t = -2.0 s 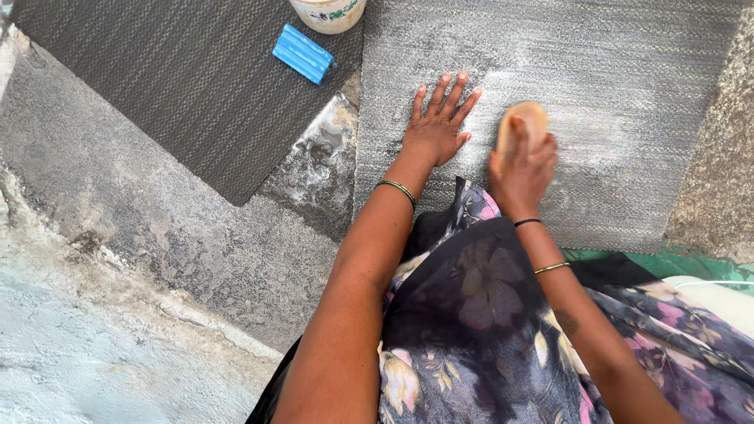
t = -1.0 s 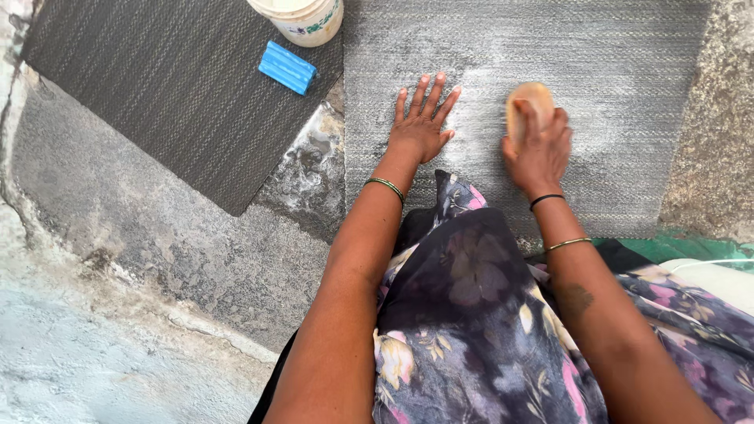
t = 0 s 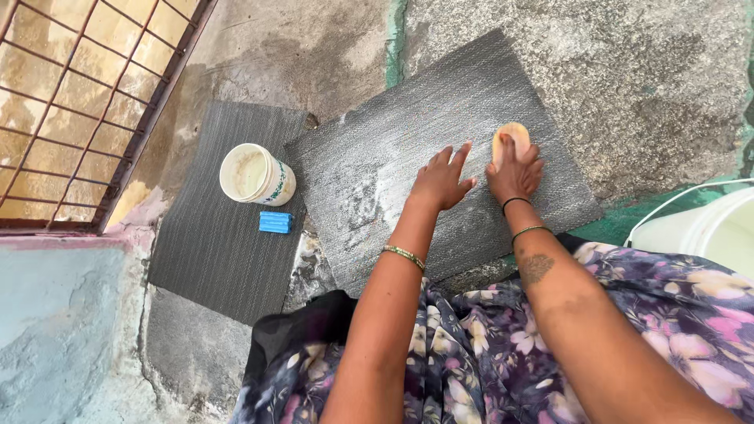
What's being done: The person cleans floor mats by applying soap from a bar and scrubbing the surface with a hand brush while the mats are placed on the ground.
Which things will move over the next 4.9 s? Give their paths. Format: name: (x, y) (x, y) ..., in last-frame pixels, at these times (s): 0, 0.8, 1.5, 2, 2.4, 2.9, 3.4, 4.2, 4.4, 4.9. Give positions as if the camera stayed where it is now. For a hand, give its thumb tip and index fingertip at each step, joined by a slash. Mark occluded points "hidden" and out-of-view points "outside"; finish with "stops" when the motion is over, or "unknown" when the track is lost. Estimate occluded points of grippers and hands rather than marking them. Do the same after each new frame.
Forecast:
tan oval scrub brush: (510, 147) (488, 143) (474, 127) (474, 118) (500, 112) (487, 89) (415, 145) (456, 147) (423, 161) (438, 163)
left hand: (472, 181)/(463, 143) (509, 163)/(466, 129) (480, 150)/(463, 110) (479, 141)/(469, 99) (507, 135)/(500, 95) (499, 112)/(485, 73) (443, 157)/(420, 128) (466, 163)/(452, 128) (441, 174)/(420, 143) (451, 179)/(435, 146)
right hand: (491, 168)/(507, 135) (523, 159)/(551, 134) (515, 158)/(543, 131) (514, 160)/(538, 132) (515, 159)/(543, 130) (516, 157)/(546, 127) (485, 157)/(514, 129) (466, 167)/(480, 133) (464, 166)/(479, 133) (463, 163)/(478, 128)

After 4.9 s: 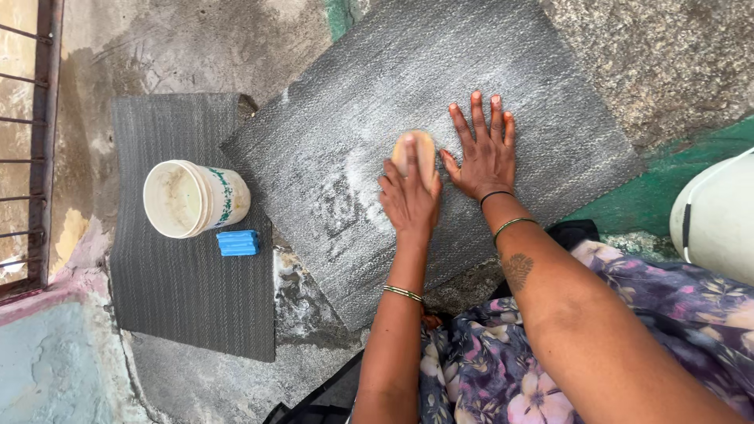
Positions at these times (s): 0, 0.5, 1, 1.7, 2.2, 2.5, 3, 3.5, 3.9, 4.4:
tan oval scrub brush: (413, 159) (408, 172) (407, 198) (390, 199) (394, 201) (409, 197) (423, 196) (430, 195) (410, 197) (420, 168)
left hand: (435, 173)/(405, 140) (437, 187)/(403, 153) (426, 215)/(404, 175) (417, 205)/(381, 174) (420, 210)/(384, 181) (431, 219)/(413, 177) (444, 213)/(415, 175) (449, 213)/(424, 176) (431, 211)/(401, 180) (441, 186)/(417, 150)
right hand: (445, 151)/(454, 102) (444, 150)/(454, 102) (443, 149)/(455, 102) (432, 171)/(435, 128) (459, 185)/(470, 145) (459, 185)/(468, 143) (462, 184)/(471, 143) stops

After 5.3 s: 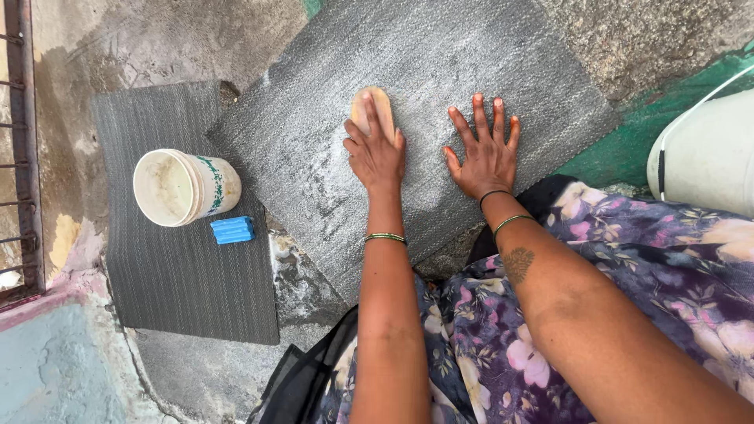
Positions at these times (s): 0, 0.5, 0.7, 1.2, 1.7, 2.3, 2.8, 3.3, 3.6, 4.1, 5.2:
tan oval scrub brush: (372, 117) (350, 161) (387, 165) (374, 168) (385, 160) (372, 146) (405, 140) (409, 136) (423, 153) (441, 157) (398, 87)
left hand: (405, 134)/(372, 96) (383, 164)/(340, 144) (413, 175)/(376, 150) (402, 175)/(362, 152) (414, 172)/(375, 143) (402, 162)/(364, 129) (434, 160)/(400, 122) (437, 157)/(406, 118) (446, 165)/(416, 133) (467, 173)/(429, 138) (431, 111)/(402, 67)
right hand: (448, 151)/(451, 109) (446, 150)/(450, 109) (450, 150)/(454, 109) (449, 149)/(454, 107) (449, 149)/(453, 106) (447, 150)/(452, 109) (447, 150)/(451, 108) (449, 149)/(452, 107) (448, 149)/(452, 107) (494, 122)/(523, 82) (506, 114)/(537, 73)

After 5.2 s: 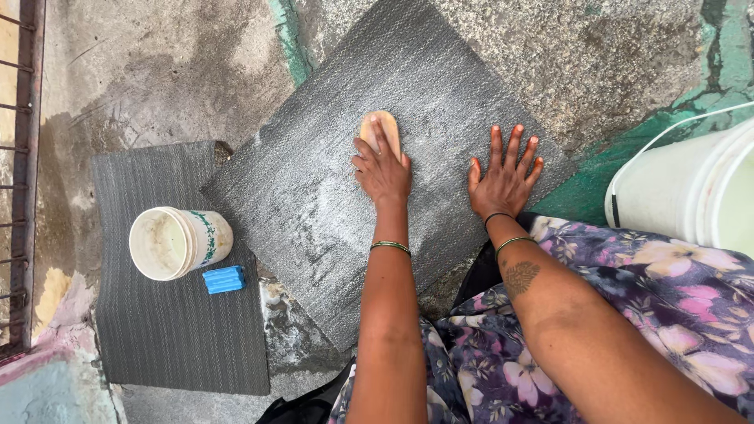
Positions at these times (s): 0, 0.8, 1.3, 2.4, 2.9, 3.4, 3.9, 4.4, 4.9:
tan oval scrub brush: (379, 138) (420, 144) (421, 169) (398, 182) (402, 202) (375, 222) (310, 228) (303, 196) (350, 171)
left hand: (410, 158)/(382, 121) (437, 168)/(416, 125) (435, 192)/(418, 150) (421, 200)/(394, 167) (420, 220)/(393, 187) (392, 232)/(356, 208) (337, 229)/(293, 217) (337, 197)/(295, 180) (371, 189)/(345, 153)
right hand: (475, 159)/(498, 125) (472, 158)/(494, 124) (475, 157)/(498, 123) (477, 160)/(501, 125) (478, 160)/(502, 126) (405, 181)/(421, 146) (401, 190)/(405, 153) stops

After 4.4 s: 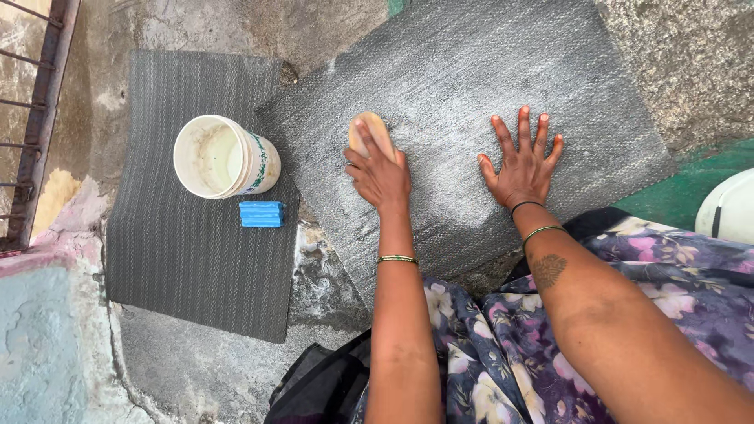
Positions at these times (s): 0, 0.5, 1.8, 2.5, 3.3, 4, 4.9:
tan oval scrub brush: (371, 141) (429, 124) (397, 112) (467, 148) (444, 137) (418, 122) (462, 166)
left hand: (407, 151)/(368, 121) (446, 150)/(431, 102) (422, 136)/(391, 95) (478, 168)/(461, 123) (459, 164)/(445, 118) (440, 147)/(419, 101) (461, 190)/(468, 144)

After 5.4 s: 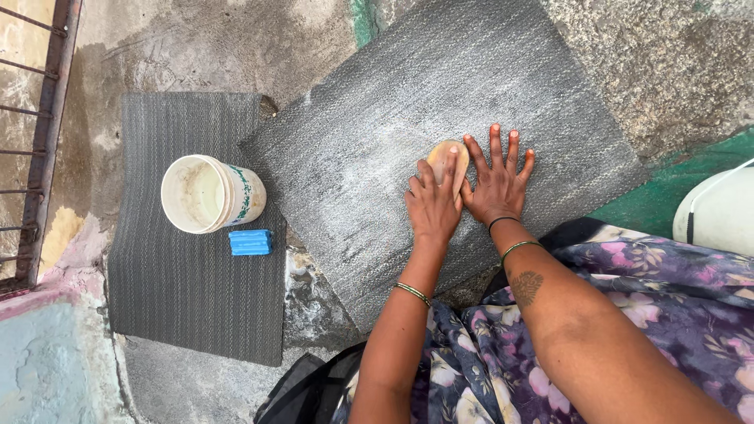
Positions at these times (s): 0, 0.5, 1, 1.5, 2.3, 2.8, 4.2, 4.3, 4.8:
tan oval scrub brush: (445, 168) (429, 183) (362, 189) (351, 158) (427, 174) (558, 116) (364, 72) (392, 42) (412, 42)
left hand: (451, 185)/(443, 143) (440, 201)/(422, 161) (387, 194)/(351, 173) (383, 169)/(347, 139) (395, 191)/(392, 178) (463, 186)/(442, 165) (375, 143)/(354, 128) (371, 141)/(353, 129) (403, 146)/(383, 135)
right hand: (459, 173)/(466, 133) (461, 170)/(470, 131) (460, 167)/(469, 129) (461, 169)/(469, 132) (417, 191)/(423, 150) (520, 150)/(525, 99) (392, 85)/(371, 53) (378, 77)/(362, 35) (414, 78)/(395, 43)

